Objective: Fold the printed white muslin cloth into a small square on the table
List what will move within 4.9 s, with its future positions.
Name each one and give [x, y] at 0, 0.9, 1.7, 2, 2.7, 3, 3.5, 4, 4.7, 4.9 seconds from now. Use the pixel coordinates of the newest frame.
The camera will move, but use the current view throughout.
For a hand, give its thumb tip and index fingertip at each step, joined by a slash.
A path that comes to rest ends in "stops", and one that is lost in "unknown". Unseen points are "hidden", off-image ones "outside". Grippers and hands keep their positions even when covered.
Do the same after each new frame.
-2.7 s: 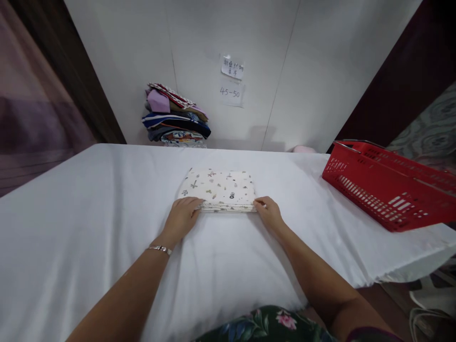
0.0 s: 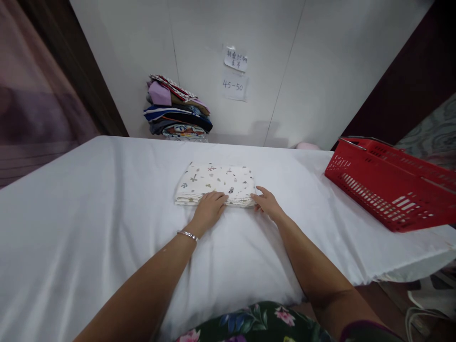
right hand: [251, 195]/[255, 187] [252, 197]/[254, 187] [253, 181]/[252, 174] [249, 174]/[248, 165] [250, 169]/[247, 168] [258, 174]/[256, 176] [254, 194]/[254, 197] stops

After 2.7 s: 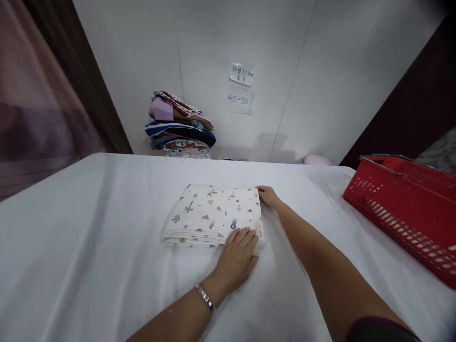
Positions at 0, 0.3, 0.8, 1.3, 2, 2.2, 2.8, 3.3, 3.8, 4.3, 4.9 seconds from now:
left hand: [256, 257]/[262, 238] [256, 254]/[263, 241] [252, 245]/[256, 240] [253, 246]/[257, 240] [253, 247]/[257, 240] [252, 246]/[258, 238] [253, 246]/[259, 237] [254, 251]/[262, 239] stops
right hand: [257, 192]/[253, 190] [267, 203]/[264, 203] [262, 231]/[262, 233] [263, 230]/[266, 233] [259, 233]/[263, 237] [260, 231]/[264, 235] [264, 233]/[270, 236] [263, 235]/[268, 237] [238, 214]/[239, 198] [238, 202]/[244, 192] [240, 214]/[239, 207]

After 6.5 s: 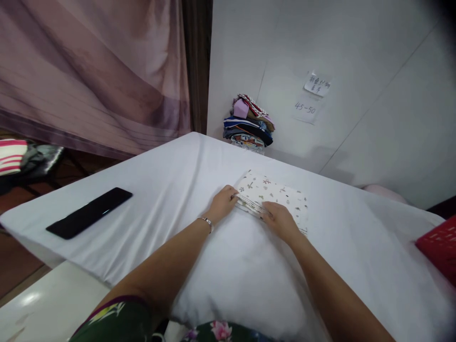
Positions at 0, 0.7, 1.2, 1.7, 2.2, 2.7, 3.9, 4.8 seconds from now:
right hand: [263, 213]/[261, 206] [252, 205]/[248, 195] [254, 202]/[251, 196] [254, 202]/[250, 196] [251, 206]/[249, 198] stops

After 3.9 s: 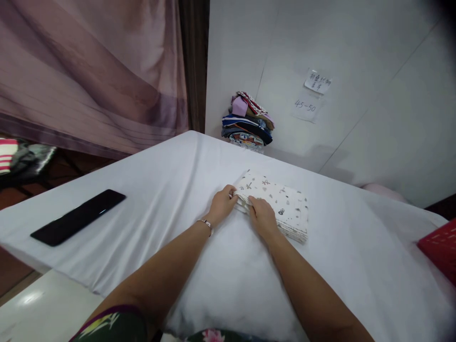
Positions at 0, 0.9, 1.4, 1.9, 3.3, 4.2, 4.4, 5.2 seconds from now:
right hand: [251, 207]/[248, 198] [249, 208]/[247, 200] [248, 208]/[248, 199] [248, 208]/[247, 199] [247, 207]/[245, 206] [252, 212]/[246, 205] [271, 225]/[263, 213] [290, 238]/[281, 225]

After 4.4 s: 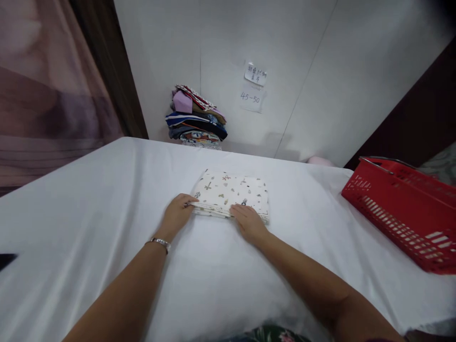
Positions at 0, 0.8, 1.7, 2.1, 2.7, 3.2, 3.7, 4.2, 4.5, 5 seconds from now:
printed white muslin cloth: [232, 195] [232, 197] [235, 196] [236, 200] [234, 200] [232, 198] [235, 197] [238, 203] [241, 209] [243, 207]
left hand: [191, 206]/[197, 202] [196, 205]/[199, 206] [215, 200]/[210, 190] [228, 185]/[222, 176] [225, 187]/[218, 178] [224, 187]/[218, 178] [221, 182]/[215, 177] [211, 202]/[203, 195] [214, 211]/[205, 198] [223, 200]/[216, 188]
right hand: [238, 219]/[228, 211] [257, 225]/[247, 217] [256, 224]/[245, 216] [240, 187]/[242, 178] [233, 182]/[238, 174] unknown

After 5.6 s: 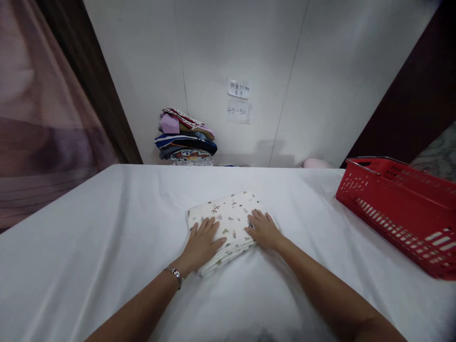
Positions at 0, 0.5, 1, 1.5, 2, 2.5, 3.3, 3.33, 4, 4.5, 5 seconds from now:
left hand: [224, 238]/[219, 223] [234, 247]/[228, 229] [220, 217]/[212, 206] [220, 218]/[212, 207] [216, 221]/[212, 214] [221, 259]/[221, 242] stops
right hand: [247, 229]/[247, 217] [239, 207]/[241, 198] [222, 209]/[224, 197] [229, 212]/[229, 201] [272, 216]/[268, 211] [274, 215]/[276, 221] [274, 219]/[276, 221] [274, 219]/[277, 221] [273, 227]/[278, 228] [275, 227]/[281, 228] [275, 224]/[279, 224]

